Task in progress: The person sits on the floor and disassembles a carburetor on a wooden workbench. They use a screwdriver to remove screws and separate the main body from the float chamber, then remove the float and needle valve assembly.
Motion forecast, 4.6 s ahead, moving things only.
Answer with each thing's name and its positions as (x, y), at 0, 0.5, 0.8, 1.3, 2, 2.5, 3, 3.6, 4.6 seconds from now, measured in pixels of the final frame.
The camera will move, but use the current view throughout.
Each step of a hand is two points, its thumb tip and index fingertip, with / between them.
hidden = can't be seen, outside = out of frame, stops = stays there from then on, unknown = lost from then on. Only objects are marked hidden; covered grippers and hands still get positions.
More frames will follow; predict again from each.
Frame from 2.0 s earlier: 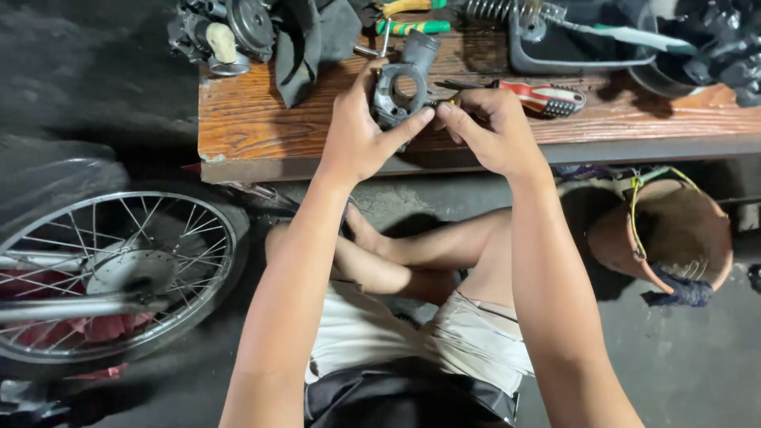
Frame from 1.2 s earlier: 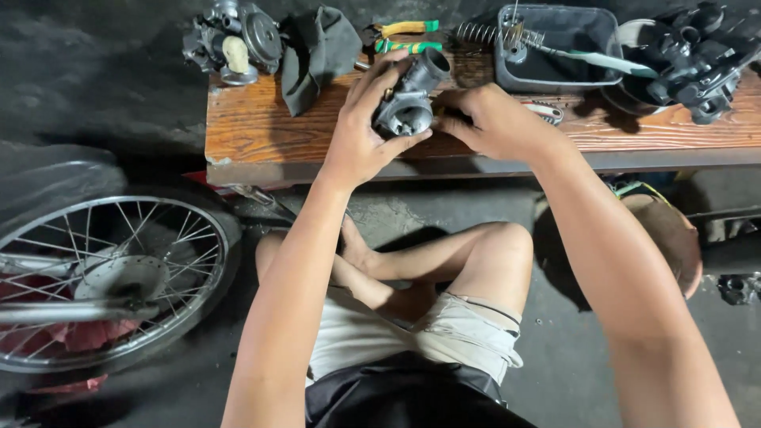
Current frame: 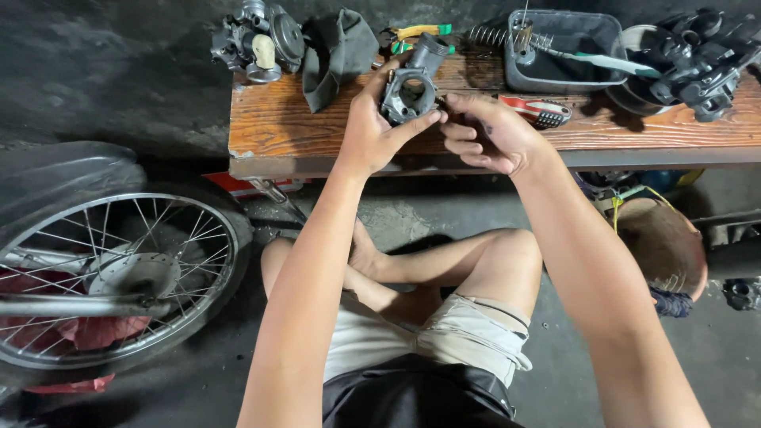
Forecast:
left hand: (432, 120)/(404, 63) (432, 121)/(412, 67) (432, 123)/(413, 74) (428, 118)/(404, 66) (429, 120)/(404, 71) (433, 126)/(408, 74) stops
right hand: (456, 97)/(448, 120) (451, 102)/(458, 130) (444, 121)/(460, 139) (437, 118)/(441, 129) (445, 124)/(453, 128) (453, 98)/(446, 122) (443, 108)/(441, 123) (451, 106)/(449, 132) (447, 119)/(444, 116)

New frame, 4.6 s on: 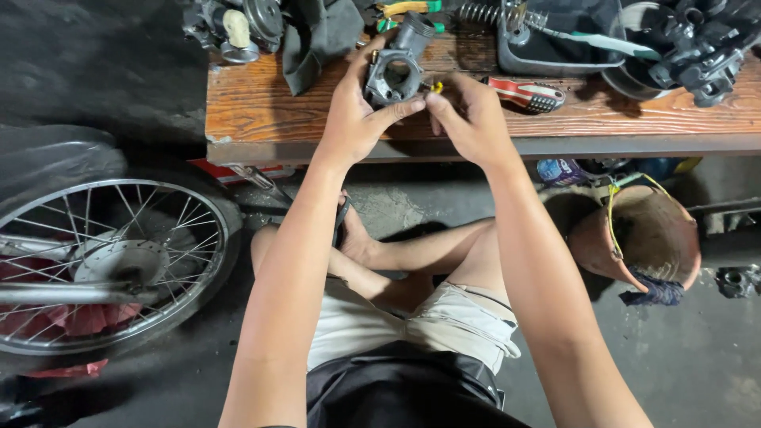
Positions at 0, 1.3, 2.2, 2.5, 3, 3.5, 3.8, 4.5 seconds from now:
right hand: (432, 99)/(430, 96) (438, 93)/(432, 115) (437, 92)/(441, 116) (431, 101)/(437, 93) (430, 102)/(437, 94) (424, 103)/(439, 90) (424, 101)/(436, 95) (430, 100)/(437, 80)

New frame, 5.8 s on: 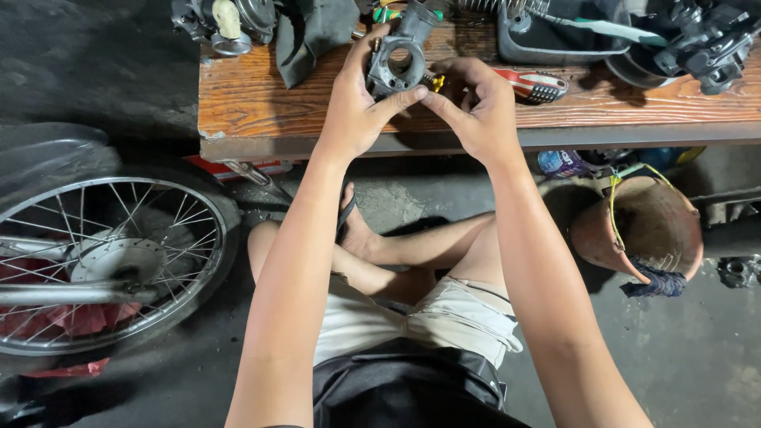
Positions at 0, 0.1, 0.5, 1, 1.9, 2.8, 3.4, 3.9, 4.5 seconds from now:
yellow-headed adjustment screw: (438, 82) (437, 80) (438, 77) (436, 75) (438, 78) (440, 91) (436, 97) (339, 200) (339, 200)
left hand: (423, 95)/(389, 29) (424, 95)/(388, 29) (421, 94)/(387, 28) (425, 94)/(389, 30) (423, 94)/(389, 31) (425, 100)/(391, 34) (422, 96)/(386, 34) (428, 86)/(382, 44) (425, 82)/(376, 37)
right hand: (427, 98)/(438, 69) (441, 84)/(435, 81) (438, 85)/(434, 82) (438, 87)/(433, 80) (431, 92)/(432, 71) (430, 103)/(443, 82) (433, 99)/(443, 91) (410, 117)/(424, 82) (423, 108)/(437, 98)

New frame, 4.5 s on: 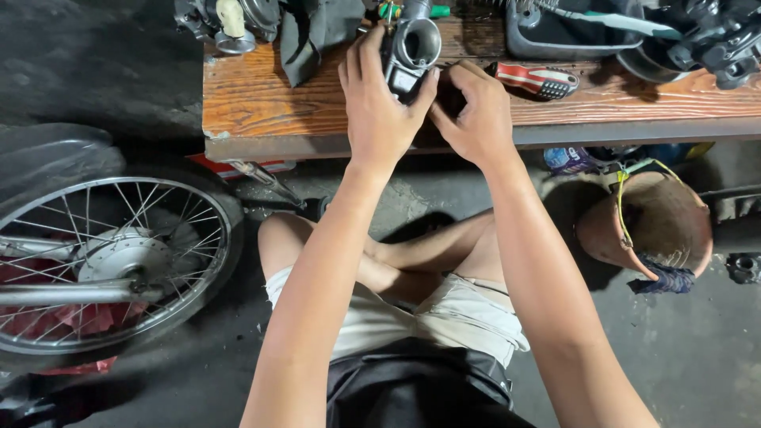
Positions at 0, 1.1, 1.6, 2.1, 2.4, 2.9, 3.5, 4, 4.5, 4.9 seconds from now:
grey metal carburetor body: (411, 50) (402, 78) (390, 112) hidden hidden hidden (412, 123) stops
left hand: (435, 76)/(386, 31) (357, 86)/(367, 57) (340, 127)/(362, 120) (323, 196)/(338, 176) (392, 205)/(388, 200) (395, 222)/(387, 213) (379, 215)/(379, 215) (362, 225)/(358, 215) (363, 218)/(360, 215) (367, 205)/(366, 205)
right hand: (433, 104)/(447, 93) (455, 96)/(443, 91) (438, 97)/(446, 94) unknown

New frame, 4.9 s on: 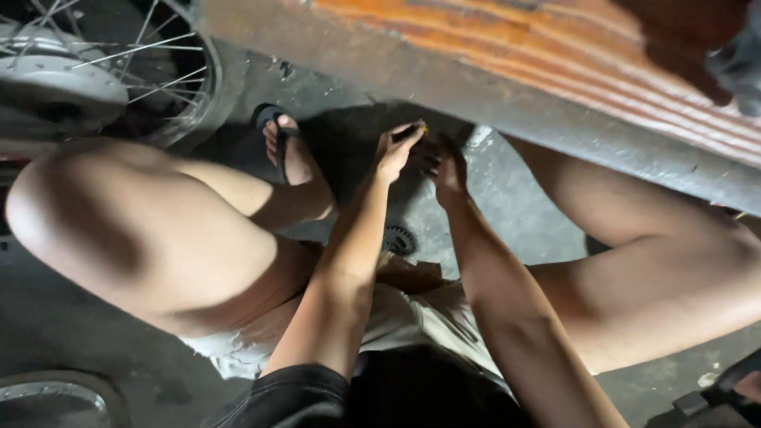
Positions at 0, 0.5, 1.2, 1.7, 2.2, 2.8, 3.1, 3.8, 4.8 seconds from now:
yellow-headed adjustment screw: (422, 127) (401, 119) (361, 104) (380, 117) (404, 133) hidden hidden hidden hidden
left hand: (426, 129)/(422, 126) (403, 120)/(397, 119) (328, 80)/(326, 80) (323, 91)/(326, 88) (394, 137)/(401, 140) outside unknown
right hand: (439, 139)/(436, 136) (403, 118)/(406, 115) (374, 120)/(376, 122) (391, 125)/(396, 129) (414, 133)/(412, 133) outside unknown

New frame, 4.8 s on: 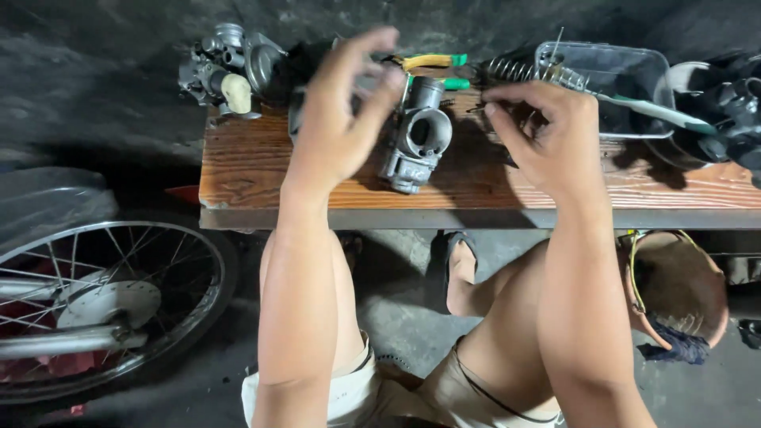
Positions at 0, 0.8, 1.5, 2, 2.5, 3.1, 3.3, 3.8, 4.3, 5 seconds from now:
grey metal carburetor body: (419, 139) (419, 139) (419, 139) (415, 134) (411, 130) (419, 86) (416, 84) (371, 65) (417, 120) (417, 115)
metal T-handle driver: hidden (404, 99) (398, 31) (512, 66) (623, 39) (602, 56) (597, 57) (565, 60) (579, 78) (570, 104)
dark grey cloth: (302, 101) (332, 67) (339, 33) (344, 103) stops
left hand: (406, 91)/(395, 38) (370, 110)/(385, 99) (400, 58)/(399, 39) (499, 101)/(492, 69) (441, 154)/(432, 66) (432, 96)/(406, 10) (434, 92)/(407, 9) (399, 63)/outside (434, 111)/(423, 49) (435, 107)/(424, 51)
right hand: (496, 115)/(491, 99) (481, 87)/(475, 73) (464, 87)/(454, 64) (471, 94)/(473, 85) (666, 38)/(653, 38) (654, 59)/(624, 51) (654, 58)/(623, 46) (639, 63)/(615, 45) (687, 75)/(642, 61) (648, 100)/(614, 92)

